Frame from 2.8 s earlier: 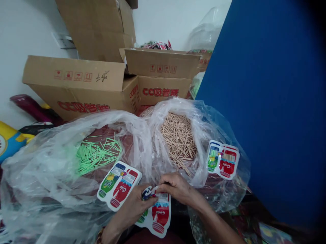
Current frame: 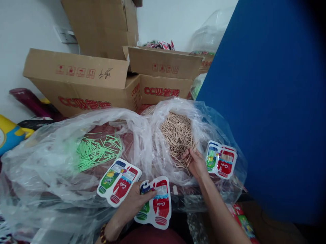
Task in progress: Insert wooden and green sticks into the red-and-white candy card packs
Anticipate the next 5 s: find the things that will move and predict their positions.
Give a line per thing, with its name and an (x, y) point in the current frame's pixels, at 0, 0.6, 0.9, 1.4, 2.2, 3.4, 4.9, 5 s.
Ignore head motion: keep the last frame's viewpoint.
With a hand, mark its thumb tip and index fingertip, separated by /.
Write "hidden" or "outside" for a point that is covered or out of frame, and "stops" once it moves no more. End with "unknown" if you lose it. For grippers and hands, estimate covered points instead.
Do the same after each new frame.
red-and-white candy card pack: (154, 202) (154, 201) (155, 202) (154, 203) (153, 202) (157, 194) (164, 197) (163, 197)
bunch of wooden sticks: (189, 154) (187, 153) (191, 162) (189, 165) (186, 156) (191, 156) (180, 163) (179, 164)
left hand: (157, 190)/(156, 195) (157, 190)/(156, 194) (157, 190)/(155, 194) (157, 190)/(155, 195) (156, 190)/(155, 194) (161, 182)/(159, 185) (168, 185)/(165, 184) (168, 185)/(166, 182)
right hand: (190, 148)/(187, 150) (186, 150)/(184, 152) (189, 160)/(188, 161) (192, 168)/(187, 166) (183, 155)/(183, 153) (190, 152)/(188, 152) (178, 158)/(177, 158) (178, 159)/(176, 159)

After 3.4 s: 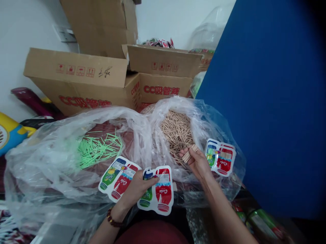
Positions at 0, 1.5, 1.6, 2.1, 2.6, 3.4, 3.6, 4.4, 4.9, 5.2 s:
red-and-white candy card pack: (156, 190) (163, 192) (163, 192) (164, 184) (160, 179) (161, 170) (161, 166) (175, 165) (179, 168) (227, 160)
bunch of wooden sticks: (190, 153) (179, 160) (178, 160) (176, 160) (168, 171) (170, 163) (170, 158) (182, 160) hidden hidden
left hand: (160, 178)/(159, 182) (167, 181)/(165, 181) (167, 181)/(166, 179) (168, 177)/(164, 177) (166, 169)/(160, 171) (163, 162)/(155, 165) (161, 159)/(156, 163) (173, 160)/(167, 162) (177, 162)/(170, 167) (173, 163)/(173, 161)
right hand: (189, 150)/(188, 149) (178, 155)/(176, 155) (177, 156)/(175, 156) (174, 159)/(171, 152) (172, 169)/(164, 157) (164, 167)/(164, 162) (167, 163)/(166, 158) (182, 166)/(179, 158) (185, 166)/(183, 163) (232, 155)/(230, 152)

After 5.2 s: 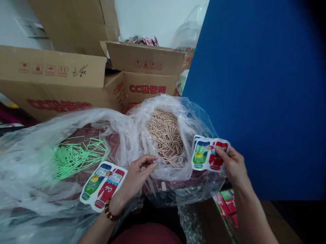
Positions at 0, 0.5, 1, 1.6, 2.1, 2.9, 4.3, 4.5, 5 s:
red-and-white candy card pack: (210, 155) (198, 157) (183, 160) hidden hidden hidden hidden hidden hidden
red-and-white candy card pack: (103, 186) (103, 186) (103, 186) (91, 189) (89, 189) (89, 189) (63, 194) (65, 195) (68, 194)
left hand: (157, 164)/(158, 161) (96, 175)/(97, 173) (97, 177)/(92, 176) (91, 177)/(89, 177) (89, 177)/(87, 178) (89, 177)/(87, 178) (63, 191)/(71, 189) (63, 193)/(71, 192) (66, 190)/(75, 185)

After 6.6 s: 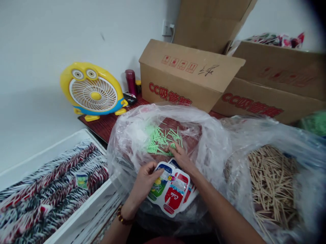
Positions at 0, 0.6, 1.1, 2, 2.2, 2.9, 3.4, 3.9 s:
red-and-white candy card pack: (169, 188) (173, 193) (184, 197) (190, 195) (181, 189) (170, 169) (180, 168) (194, 175)
bunch of green sticks: (173, 146) (187, 150) (198, 155) (192, 161) (181, 164) (164, 160) (174, 158) (185, 163)
left hand: (164, 169)/(162, 172) (171, 167)/(169, 169) (179, 173)/(174, 181) (181, 170)/(181, 170) (177, 164)/(177, 165) (163, 154)/(165, 156) (177, 163)/(177, 158) (189, 169)/(187, 167)
right hand: (171, 146)/(169, 148) (182, 152)/(181, 154) (193, 158)/(192, 162) (196, 158)/(188, 150) (186, 161)/(176, 150) (175, 143)/(173, 139) (185, 161)/(183, 162) (207, 154)/(202, 154)

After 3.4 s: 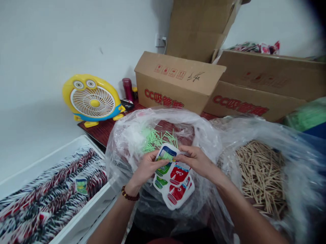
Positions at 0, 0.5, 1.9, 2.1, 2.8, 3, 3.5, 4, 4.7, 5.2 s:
red-and-white candy card pack: (172, 165) (185, 171) (229, 224) (226, 221) (215, 213) (216, 214) (222, 220) (227, 223) (274, 225) (262, 228)
bunch of green sticks: (166, 156) (177, 161) hidden hidden hidden hidden hidden hidden hidden hidden
bunch of wooden sticks: hidden hidden hidden hidden hidden hidden (272, 201) (281, 205) (287, 222) (281, 215)
left hand: (169, 160)/(169, 156) (181, 165)/(179, 165) (235, 215)/(225, 218) (233, 213)/(221, 215) (221, 205)/(213, 206) (224, 207)/(215, 209) (229, 213)/(221, 214) (236, 219)/(226, 219) (283, 229)/(279, 228) (274, 231)/(266, 232)
right hand: (175, 158)/(175, 159) (196, 151)/(192, 151) (268, 169)/(265, 170) (257, 166)/(262, 166) (247, 160)/(250, 158) (259, 157)/(255, 160) (270, 199)/(259, 196) (276, 202)/(260, 198) (285, 227)/(266, 211) (274, 215)/(264, 211)

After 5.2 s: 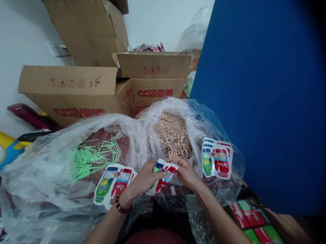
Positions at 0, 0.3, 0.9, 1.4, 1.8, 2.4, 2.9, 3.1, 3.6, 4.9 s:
red-and-white candy card pack: (164, 176) (166, 179) (156, 182) (160, 186) (158, 187) (155, 187) (148, 180) (147, 177) (157, 172) (197, 165)
bunch of wooden sticks: (175, 159) (176, 159) (184, 158) (190, 154) (173, 161) (171, 163) (156, 174) (155, 171) (165, 166) hidden
left hand: (168, 173)/(168, 177) (171, 174)/(170, 177) (160, 175)/(159, 177) (164, 180)/(162, 183) (162, 181)/(161, 183) (159, 181)/(161, 177) (154, 171)/(154, 170) (153, 170)/(154, 170) (155, 169)/(154, 163) unknown
right hand: (171, 162)/(169, 162) (172, 161)/(170, 161) (181, 159)/(180, 159) (192, 150)/(191, 148) (174, 156)/(174, 153) (171, 160)/(171, 157) (160, 166)/(155, 161) (161, 167)/(158, 158) (164, 170)/(162, 162) (111, 158)/(111, 161)

